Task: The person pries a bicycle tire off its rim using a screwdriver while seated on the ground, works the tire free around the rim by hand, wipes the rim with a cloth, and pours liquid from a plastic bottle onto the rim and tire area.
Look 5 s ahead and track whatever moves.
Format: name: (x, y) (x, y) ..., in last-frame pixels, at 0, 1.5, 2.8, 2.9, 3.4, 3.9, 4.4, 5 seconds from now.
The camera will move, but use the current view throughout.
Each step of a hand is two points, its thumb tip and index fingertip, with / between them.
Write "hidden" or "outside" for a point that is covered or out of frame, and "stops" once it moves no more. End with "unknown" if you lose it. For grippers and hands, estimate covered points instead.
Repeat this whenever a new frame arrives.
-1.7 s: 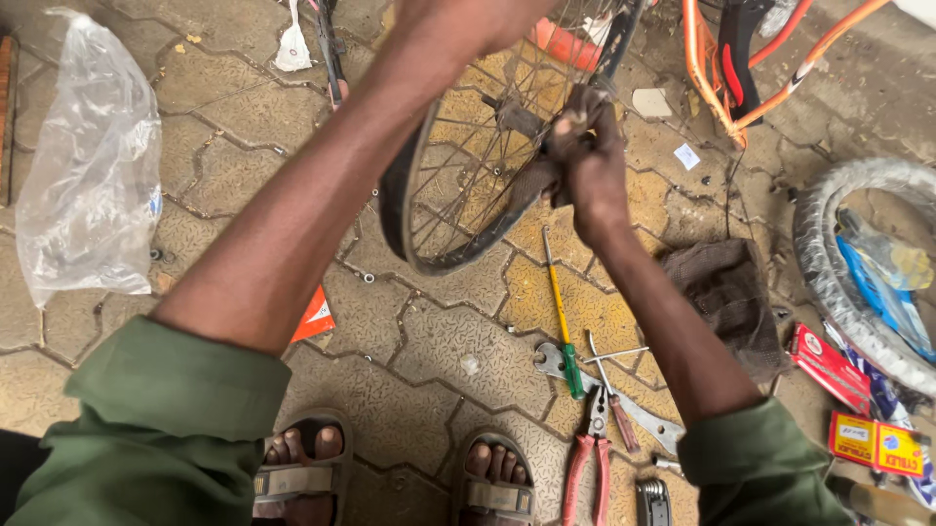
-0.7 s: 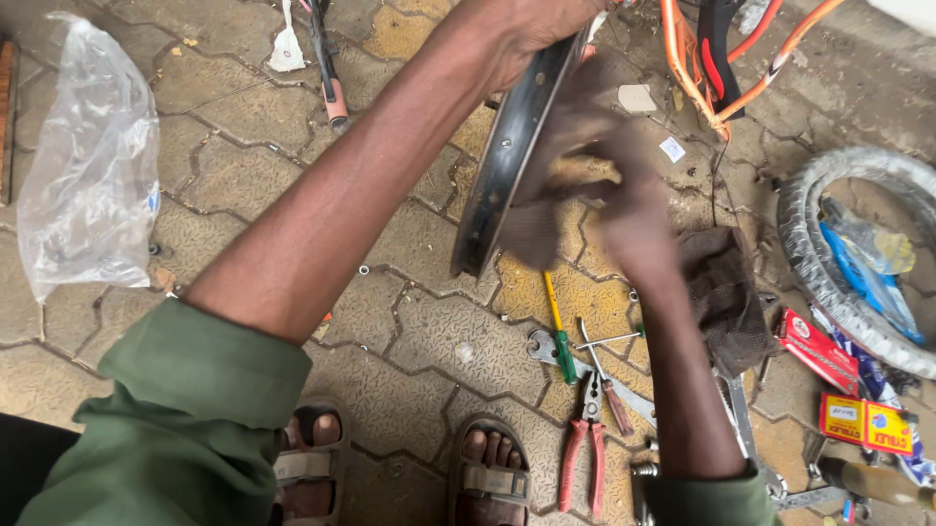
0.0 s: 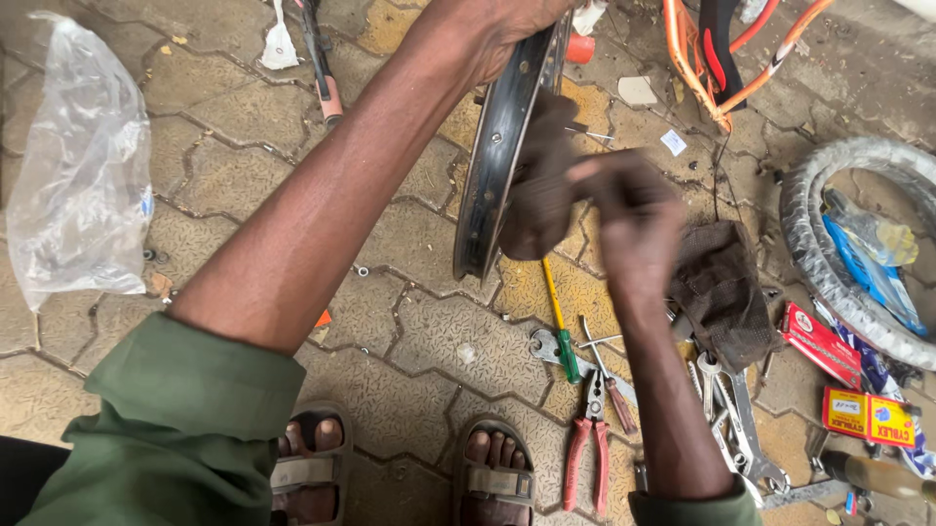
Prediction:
black spoked bicycle wheel rim: (512, 131) (513, 124) (522, 132) (523, 131) (551, 95) (555, 134) (546, 136) (552, 130)
brown wiping cloth: (544, 178) (539, 158) (568, 147) (555, 148) (648, 233) (628, 240) (575, 213) (571, 155)
left hand: outside/(584, 25) outside/(593, 13) (658, 15)/(613, 36) (653, 22)/(614, 35) outside (645, 52)/outside (603, 60)/outside (621, 37)/(621, 16)
right hand: (587, 175)/(583, 174) (549, 181)/(579, 129) (555, 147)/(563, 121) (542, 186)/(534, 154) (681, 244)/(662, 213) (658, 237)/(633, 214) (565, 231)/(596, 204) (549, 184)/(563, 158)

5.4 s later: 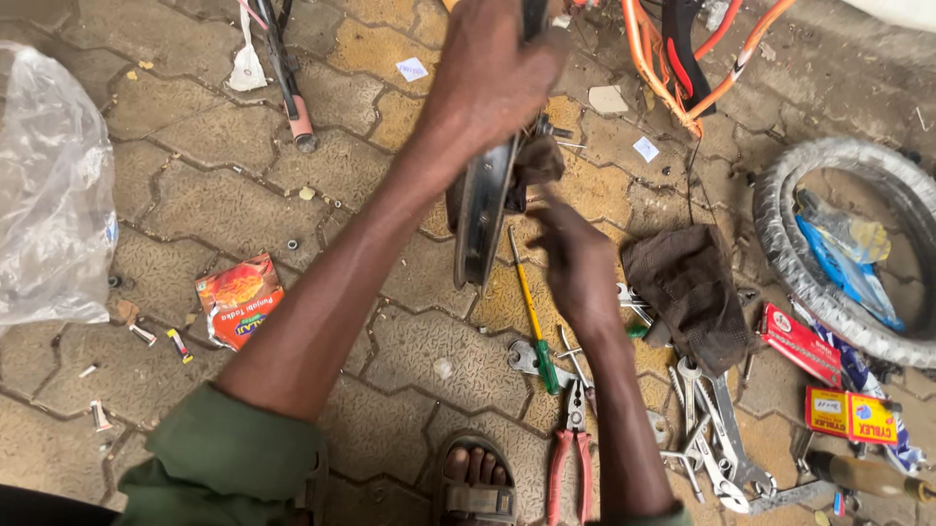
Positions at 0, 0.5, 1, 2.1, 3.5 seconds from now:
black spoked bicycle wheel rim: (500, 146) (518, 140) (505, 141) (539, 125) (574, 106)
brown wiping cloth: (534, 161) (594, 161) (524, 186) (527, 185) (585, 205)
left hand: (548, 39)/(548, 29) (571, 63)/outside (600, 25)/outside (621, 84)/outside (543, 173)/(507, 134)
right hand: (548, 239)/(539, 185) (638, 140)/(624, 144) (556, 181)/(555, 138) (539, 185)/(529, 171) (637, 242)/(596, 249)

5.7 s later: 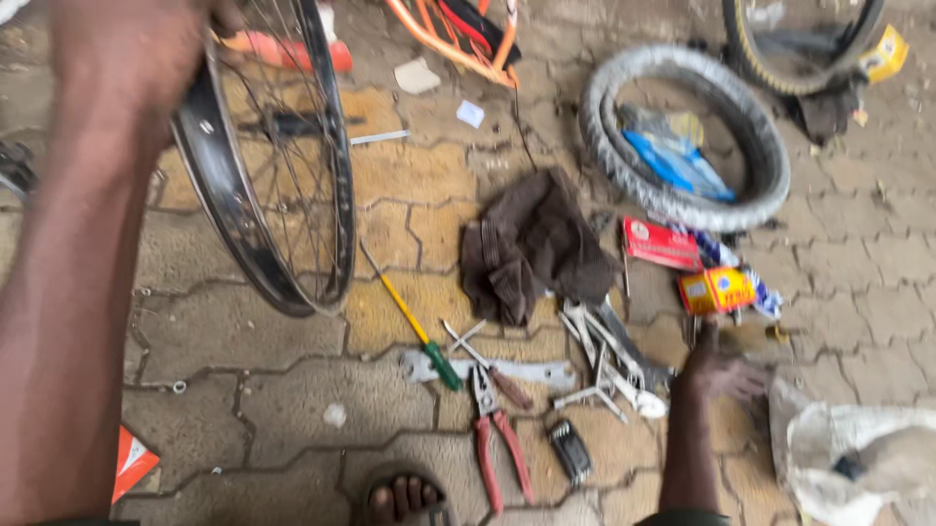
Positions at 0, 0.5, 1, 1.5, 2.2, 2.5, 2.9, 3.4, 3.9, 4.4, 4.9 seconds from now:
black spoked bicycle wheel rim: (271, 139) (281, 86) (286, 115) (305, 102) (303, 96) (294, 94) (303, 93) (297, 89) (296, 91) (275, 96) (292, 89)
plastic oil bottle with nozzle: (743, 340) (648, 278) (483, 169) outside hidden hidden hidden hidden hidden outside outside
left hand: outside outside (343, 116)/(265, 63) (363, 183)/(302, 72) (365, 168)/(310, 70) (366, 163)/(296, 60) (374, 164)/(289, 61) (373, 150)/(258, 33) (376, 144)/(263, 30) (344, 251)/(249, 156) (359, 179)/(299, 83)
right hand: (714, 312)/(793, 375) (669, 241)/(685, 245) (547, 188)/(525, 164) outside outside outside outside outside outside outside outside

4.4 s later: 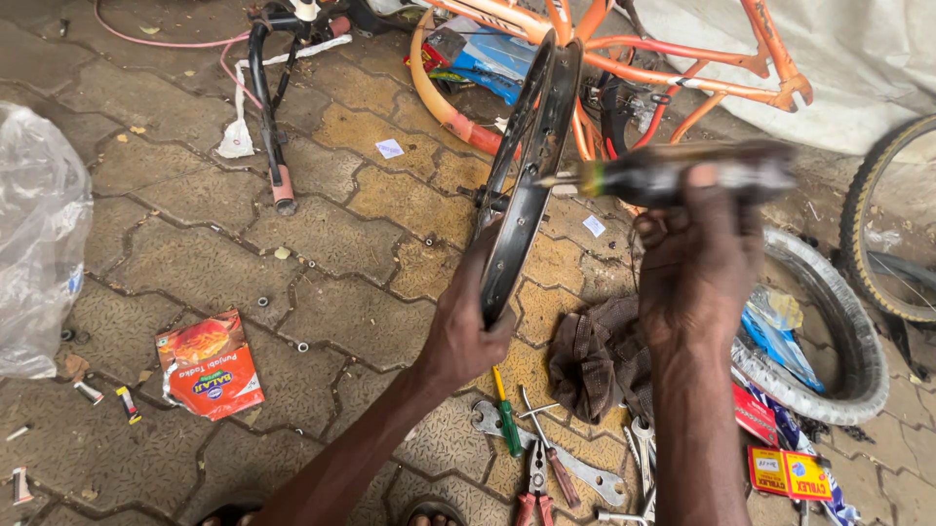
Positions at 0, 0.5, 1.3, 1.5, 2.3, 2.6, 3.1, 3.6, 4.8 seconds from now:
black spoked bicycle wheel rim: (526, 183) (532, 180) (534, 178) (535, 177) (536, 180) (528, 202) (532, 193) stops
plastic oil bottle with nozzle: (687, 174) (746, 122) (729, 119) (726, 138) (747, 165) (772, 172) (737, 135) (746, 133) (785, 168)
left hand: (512, 300)/(494, 213) (546, 254)/(538, 178) (566, 238)/(546, 164) (568, 241)/(544, 163) (555, 274)/(505, 191) (530, 304)/(518, 225) (549, 283)/(532, 193) (558, 269)/(535, 184) (524, 295)/(515, 224)
right hand: (709, 170)/(721, 159) (695, 134)/(820, 92) (678, 131)/(783, 96) (673, 149)/(784, 104) (716, 165)/(816, 132) (749, 177)/(853, 154) (683, 143)/(808, 108) (694, 147)/(815, 98) (787, 172)/(836, 155)

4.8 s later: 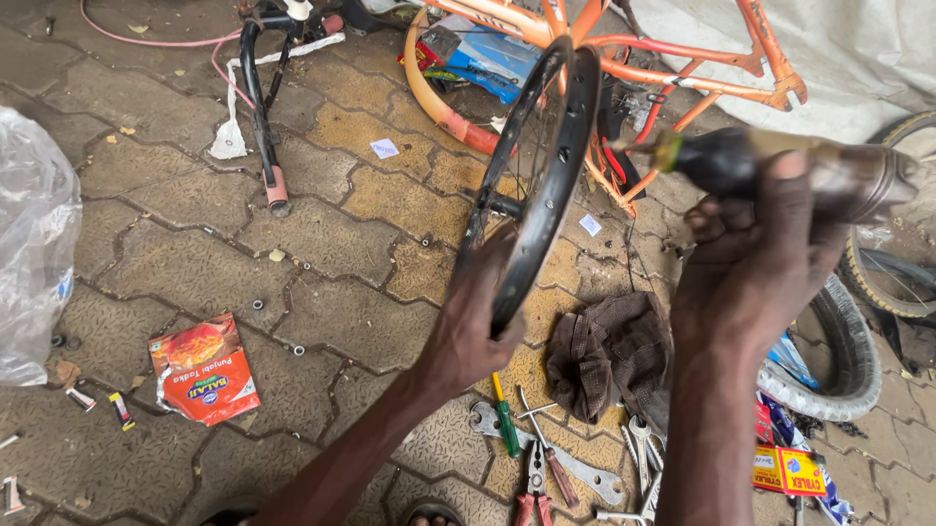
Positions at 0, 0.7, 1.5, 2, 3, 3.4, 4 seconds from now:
plastic oil bottle with nozzle: (782, 169) (738, 127) (744, 144) (708, 171) (713, 157) (713, 145) (693, 188)
left hand: (522, 296)/(512, 225) (529, 286)/(522, 229) (568, 264)/(517, 205) (579, 279)/(530, 220) (533, 279)/(512, 191) (533, 277)/(515, 189) (550, 262)/(518, 188)
right hand: (785, 174)/(832, 156) (673, 142)/(781, 104) (682, 163)/(782, 124) (652, 179)/(751, 145) (650, 163)/(773, 127) (651, 160)/(767, 128) (636, 203)/(725, 166)

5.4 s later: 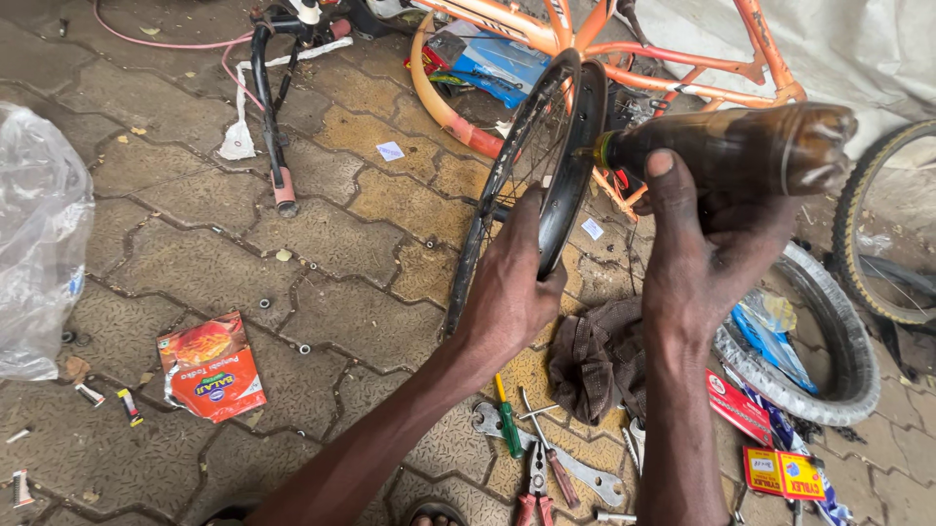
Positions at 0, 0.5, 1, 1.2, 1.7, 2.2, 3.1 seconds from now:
plastic oil bottle with nozzle: (727, 150) (734, 157) (718, 183) (718, 182) (744, 193) (746, 167) (739, 187)
left hand: (552, 276)/(532, 189) (571, 255)/(534, 179) (573, 254)/(533, 178) (570, 255)/(534, 179) (546, 286)/(503, 207) (553, 279)/(540, 211) (573, 255)/(551, 200)
right hand: (662, 163)/(743, 128) (667, 171)/(755, 139) (657, 193)/(728, 169) (658, 199)/(733, 165) (708, 201)/(771, 172) (696, 179)/(787, 151) (680, 195)/(763, 162)

